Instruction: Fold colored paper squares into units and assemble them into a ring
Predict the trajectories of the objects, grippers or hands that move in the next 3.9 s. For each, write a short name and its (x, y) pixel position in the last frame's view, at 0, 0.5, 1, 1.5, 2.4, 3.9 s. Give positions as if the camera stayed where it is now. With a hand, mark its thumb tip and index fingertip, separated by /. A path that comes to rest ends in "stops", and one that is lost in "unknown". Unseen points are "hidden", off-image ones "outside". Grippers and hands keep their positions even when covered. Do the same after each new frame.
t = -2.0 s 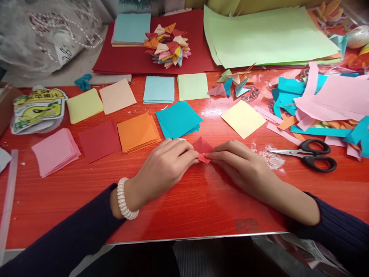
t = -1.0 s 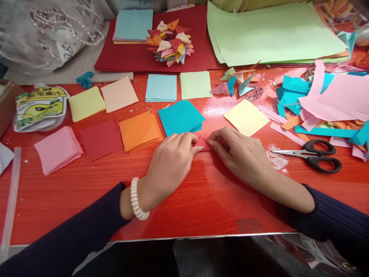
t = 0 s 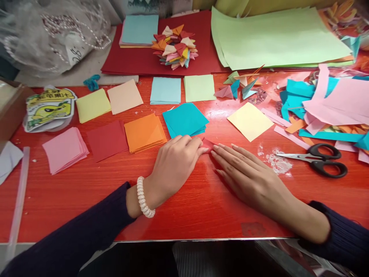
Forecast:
red folded paper unit: (208, 145) (207, 145) (207, 143) (205, 145) (211, 148) (215, 158)
left hand: (208, 150)/(198, 151) (208, 150)/(197, 151) (195, 162)/(206, 153) (197, 166)/(203, 154) (199, 165)/(202, 158) (211, 170)/(215, 164)
right hand: (223, 174)/(212, 157) (222, 172)/(211, 153) (222, 171)/(212, 151) (222, 166)/(209, 151) (241, 157)/(225, 150) (226, 165)/(217, 161)

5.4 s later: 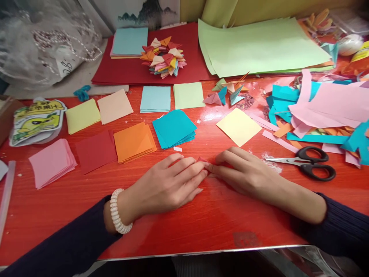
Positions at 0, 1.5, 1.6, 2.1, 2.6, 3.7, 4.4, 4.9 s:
red folded paper unit: (203, 164) (211, 153) (211, 152) (209, 176) (209, 166) (210, 166) (210, 169) (206, 172)
left hand: (198, 189)/(209, 174) (216, 160)/(212, 158) (222, 161)/(216, 167) (214, 168)/(202, 184) (222, 178)/(225, 155) (216, 164)/(213, 162) (214, 166)/(211, 173) (213, 173)/(204, 183)
right hand: (217, 173)/(207, 169) (218, 169)/(216, 174) (218, 173)/(222, 183) (220, 189)/(215, 201) (218, 172)/(216, 179) (215, 173)/(207, 173) (214, 177)/(214, 183) (212, 183)/(212, 190)

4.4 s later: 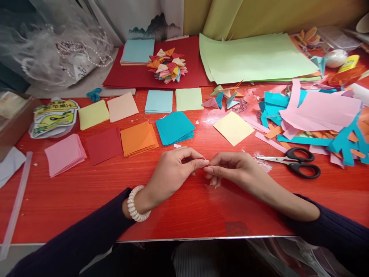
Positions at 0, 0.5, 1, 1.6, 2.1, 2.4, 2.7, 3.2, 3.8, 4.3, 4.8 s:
red folded paper unit: (205, 163) (202, 166) (199, 163) (205, 159) (207, 155) (200, 160) (203, 163) (252, 91) (249, 97) stops
pale yellow paper square: (234, 128) (234, 128) (234, 128) (234, 128) (234, 128) (234, 128) (234, 128) (234, 128) (219, 137) (199, 163) (204, 164)
left hand: (208, 160)/(206, 167) (208, 167)/(199, 175) (209, 165)/(200, 168) (205, 157)/(194, 169) (198, 149)/(195, 160) (207, 161)/(202, 167) (207, 164)/(196, 172) (188, 141)/(190, 139) (191, 148)/(193, 143) (188, 170)/(197, 169) (196, 176)/(200, 175)
right hand: (207, 169)/(208, 176) (207, 176)/(206, 183) (210, 169)/(209, 176) (211, 166)/(212, 177) (213, 163)/(215, 173) (211, 170)/(210, 176) (212, 171)/(210, 173) (257, 96)/(261, 102) (225, 152)/(213, 134) (216, 186)/(206, 176) (213, 191)/(210, 175)

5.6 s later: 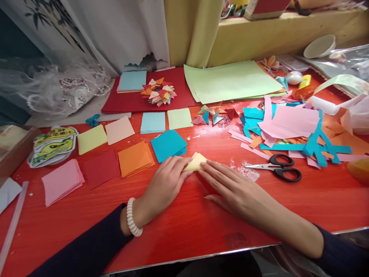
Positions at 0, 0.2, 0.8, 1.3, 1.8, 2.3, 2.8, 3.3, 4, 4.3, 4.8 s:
pale yellow paper square: (195, 163) (192, 160) (195, 162) (194, 162) (194, 162) (195, 162) (196, 160) (197, 160) (197, 164) (198, 163) (192, 171)
left hand: (191, 171)/(194, 160) (190, 170)/(195, 157) (191, 173)/(195, 166) (190, 175)/(197, 166) (190, 175)/(197, 166) (190, 174)/(197, 164) (189, 172)/(197, 163) (198, 185)/(201, 170) (172, 185)/(183, 174) (178, 185)/(190, 173) (185, 178)/(186, 162)
right hand: (208, 194)/(200, 171) (207, 185)/(197, 165) (209, 184)/(198, 170) (207, 185)/(196, 167) (207, 185)/(197, 167) (208, 185)/(198, 167) (208, 185)/(199, 167) (214, 182)/(202, 171) (228, 180)/(212, 169) (227, 181)/(211, 165) (235, 168)/(221, 156)

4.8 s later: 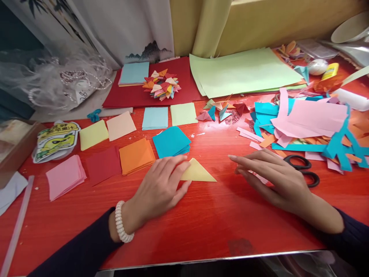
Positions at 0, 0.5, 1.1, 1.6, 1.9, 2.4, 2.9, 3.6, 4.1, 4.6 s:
pale yellow paper square: (195, 172) (192, 172) (196, 179) (195, 192) (195, 184) (196, 176) (196, 175) (194, 173) (195, 172) (199, 173)
left hand: (187, 180)/(189, 163) (188, 178)/(192, 157) (182, 183)/(196, 188) (185, 201)/(194, 186) (191, 196)/(193, 187) (185, 189)/(191, 176) (183, 188)/(192, 178) (183, 188)/(191, 179) (183, 188)/(192, 181) (193, 196)/(198, 181)
right hand: (243, 171)/(228, 159) (217, 186)/(207, 165) (217, 195)/(203, 187) (217, 205)/(202, 200) (209, 194)/(203, 194) (203, 173)/(202, 173) (206, 174)/(202, 159) (212, 199)/(198, 184) (210, 195)/(196, 183) (221, 195)/(209, 177)

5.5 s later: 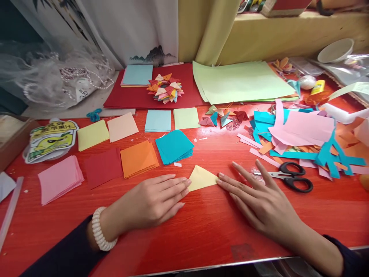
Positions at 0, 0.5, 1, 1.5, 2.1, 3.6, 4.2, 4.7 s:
pale yellow paper square: (200, 179) (197, 186) (204, 197) (200, 195) (201, 186) (198, 179) (198, 178) (202, 183)
left hand: (183, 203)/(193, 190) (194, 205)/(191, 178) (188, 189)/(197, 193) (197, 221)/(193, 192) (196, 208)/(194, 189) (194, 213)/(202, 197) (195, 209)/(203, 196) (191, 213)/(200, 201)
right hand: (234, 197)/(217, 182) (237, 194)/(228, 180) (218, 199)/(209, 185) (226, 205)/(213, 201) (215, 206)/(207, 202) (207, 187)/(209, 188) (208, 187)/(213, 188) (226, 188)/(217, 178)

